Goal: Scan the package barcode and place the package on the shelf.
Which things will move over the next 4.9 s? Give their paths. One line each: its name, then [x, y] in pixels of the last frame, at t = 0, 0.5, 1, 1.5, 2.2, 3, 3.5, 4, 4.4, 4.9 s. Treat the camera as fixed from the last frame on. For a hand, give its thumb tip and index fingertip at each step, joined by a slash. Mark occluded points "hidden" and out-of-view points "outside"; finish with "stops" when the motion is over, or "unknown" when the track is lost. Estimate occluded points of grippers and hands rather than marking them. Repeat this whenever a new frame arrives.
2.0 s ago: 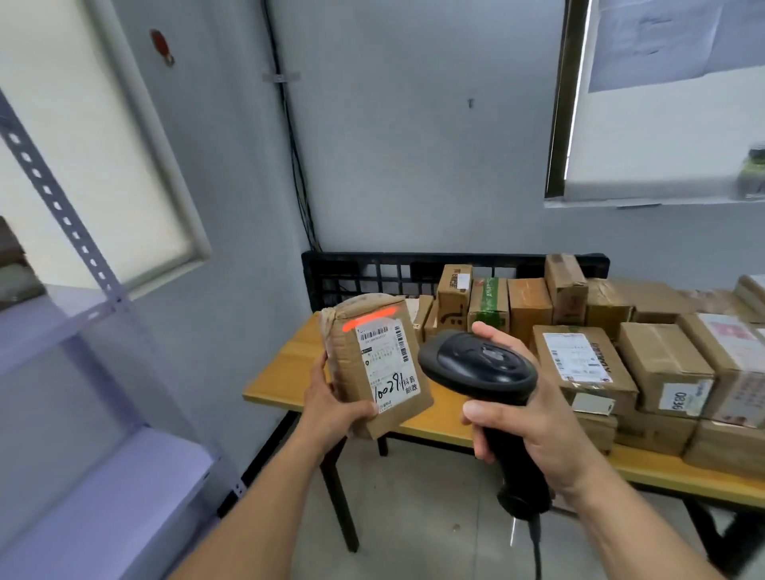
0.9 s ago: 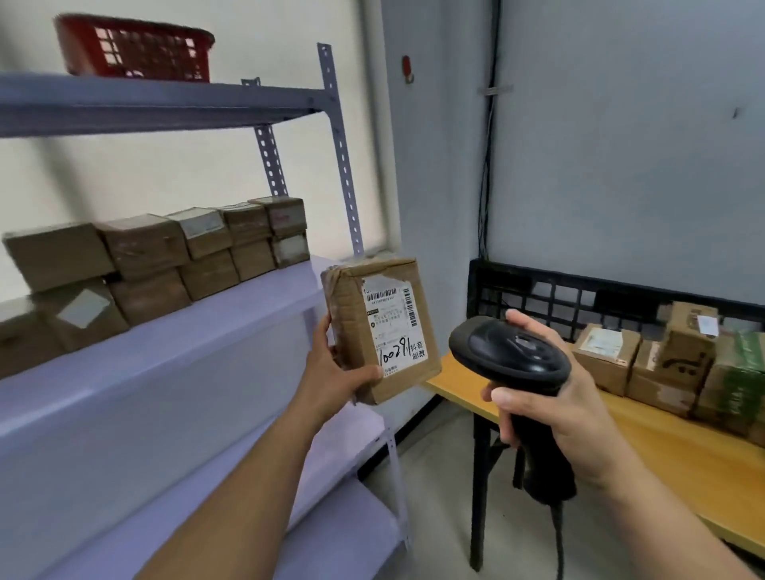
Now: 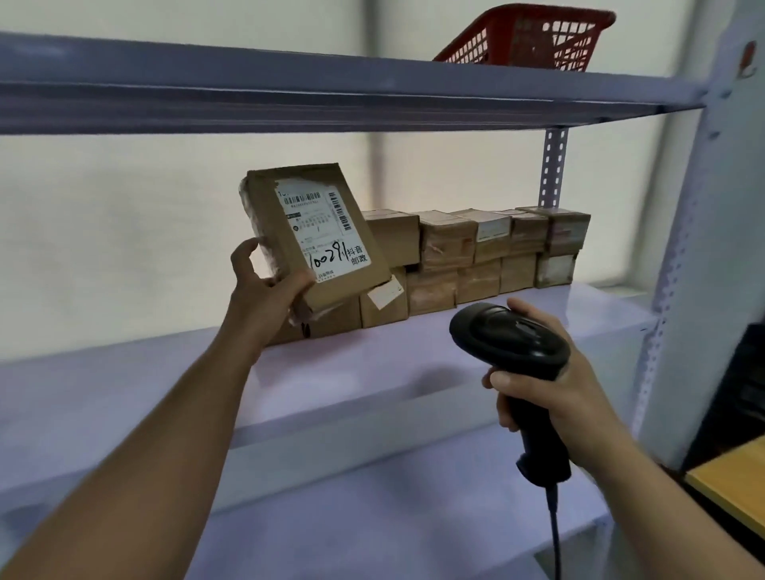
black handheld barcode scanner: [520, 361] [480, 340] [499, 345] [567, 377] outside hidden outside outside outside outside
taped cardboard box marked 100291: [314, 239] [317, 263] [319, 261] [316, 263] [324, 256] stops
left hand: [307, 273]/[265, 240] [302, 234]/[278, 228] [307, 267]/[284, 231] [322, 280]/[273, 246] outside/[761, 457] outside outside outside outside outside
right hand: [483, 392]/[501, 304] [451, 362]/[469, 290] [469, 370]/[485, 295] [533, 400]/[548, 316] outside unknown

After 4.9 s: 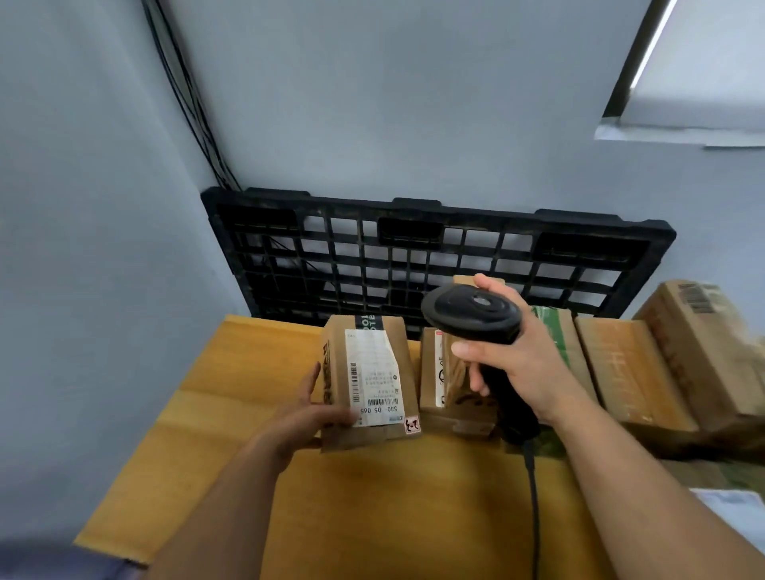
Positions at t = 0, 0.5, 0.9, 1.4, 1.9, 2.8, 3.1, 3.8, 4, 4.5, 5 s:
black handheld barcode scanner: [484, 335] outside hidden hidden hidden hidden hidden hidden hidden hidden hidden
cardboard box with black tape and white label: [369, 380] [299, 408] outside hidden hidden hidden hidden hidden hidden hidden hidden
left hand: [358, 422]/[322, 364] [308, 506]/[215, 400] outside unknown
right hand: [454, 357]/[468, 277] outside/[532, 538] unknown

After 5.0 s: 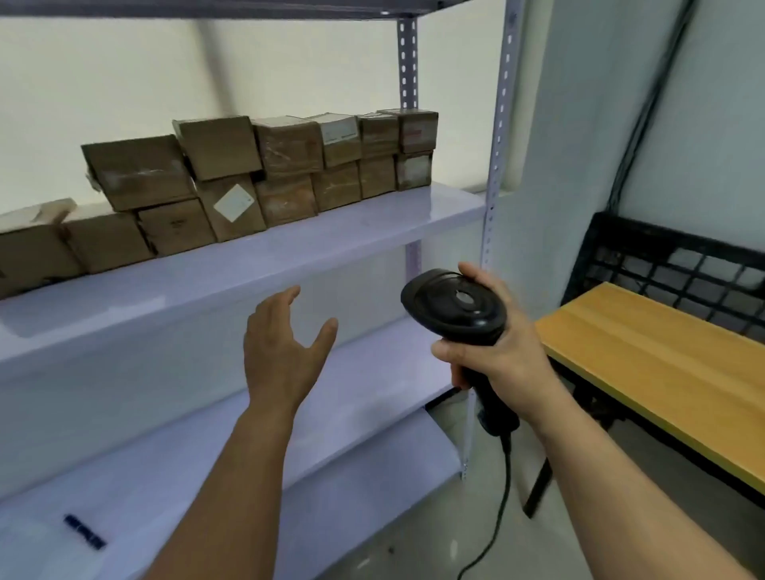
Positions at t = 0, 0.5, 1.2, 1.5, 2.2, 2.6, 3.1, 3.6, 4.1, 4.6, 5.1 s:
black handheld barcode scanner: [466, 326] outside outside outside outside outside outside outside outside [726, 351] [505, 276]
cardboard box with smiley print: outside outside outside outside outside outside outside outside outside [595, 261] [433, 234]
left hand: [333, 318]/[297, 289] [632, 385]/[574, 329] outside outside outside outside outside outside [736, 295]/[759, 282] [554, 244]/[552, 220] [428, 268]/[402, 198]
right hand: [433, 353]/[453, 269] outside outside outside outside outside outside outside outside [678, 375]/[707, 281] [471, 296]/[500, 222]

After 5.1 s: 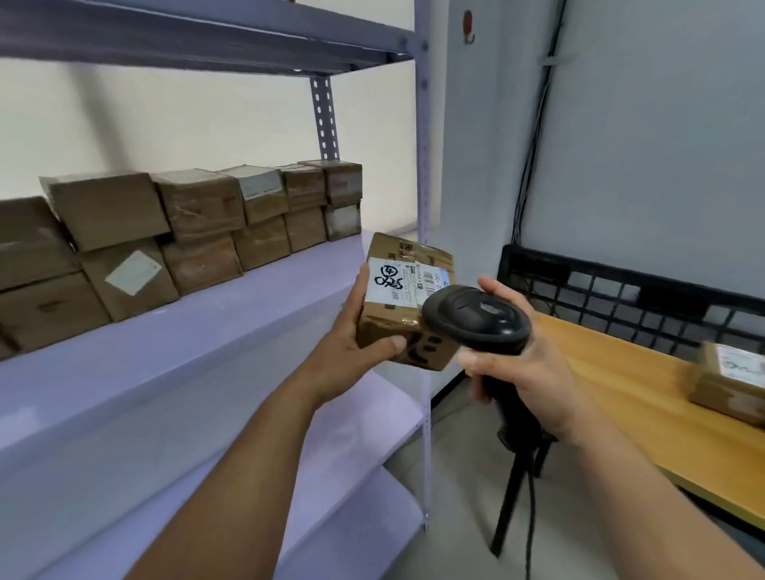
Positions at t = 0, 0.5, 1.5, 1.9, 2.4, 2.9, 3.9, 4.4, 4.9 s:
black handheld barcode scanner: [489, 341] [366, 329] [114, 368] [50, 365] [58, 377] [236, 397] outside outside outside
cardboard box with smiley print: [406, 300] [240, 296] outside outside outside outside stops
left hand: [402, 336]/[368, 263] [251, 342]/[205, 276] outside outside outside [62, 350]/outside outside/[744, 406] outside outside
right hand: [458, 368]/[473, 282] [331, 365]/[344, 270] [82, 419]/[78, 295] [8, 419]/[24, 303] [31, 423]/[35, 311] [202, 440]/[205, 324] outside outside outside

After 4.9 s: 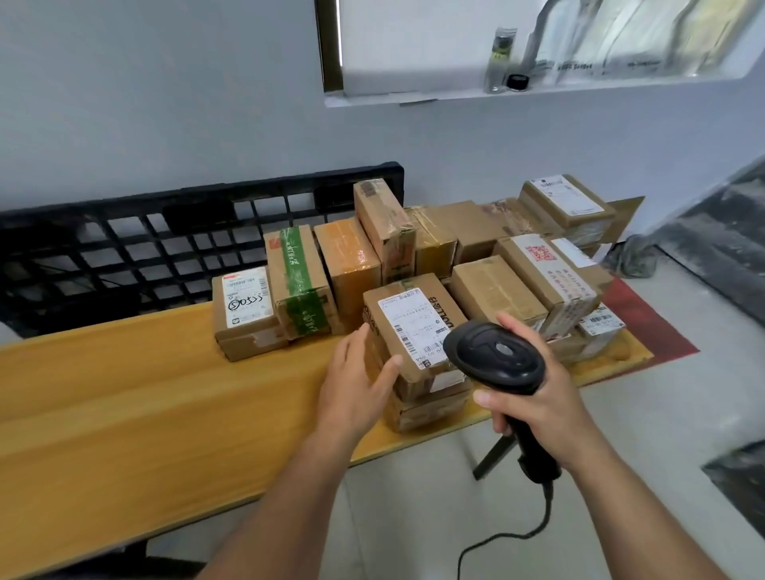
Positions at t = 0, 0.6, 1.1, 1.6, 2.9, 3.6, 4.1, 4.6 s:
black handheld barcode scanner: [507, 377] [505, 377] [502, 380] [566, 427] hidden hidden hidden hidden
flat cardboard box with black lettering and large label: [418, 334] [422, 335] [385, 323] [267, 312] hidden hidden hidden hidden
left hand: [397, 352]/[363, 315] [403, 361]/[382, 337] [399, 405]/[318, 335] [299, 421]/[139, 344] unknown
right hand: [468, 407]/[491, 316] [481, 407]/[484, 327] [474, 417]/[474, 318] [578, 517]/[494, 314] unknown

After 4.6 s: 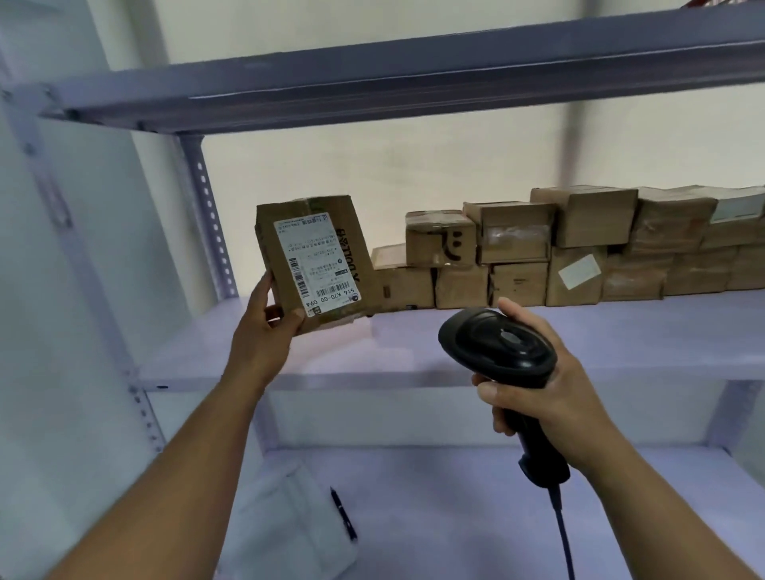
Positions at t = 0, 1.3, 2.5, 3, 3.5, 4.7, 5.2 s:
black handheld barcode scanner: [509, 368] [412, 339] hidden hidden hidden hidden hidden
flat cardboard box with black lettering and large label: [317, 262] [336, 291] hidden hidden hidden hidden hidden
left hand: [301, 302]/[275, 265] [335, 291]/[321, 277] outside outside unknown
right hand: [478, 397]/[496, 304] [392, 357]/[416, 293] outside unknown

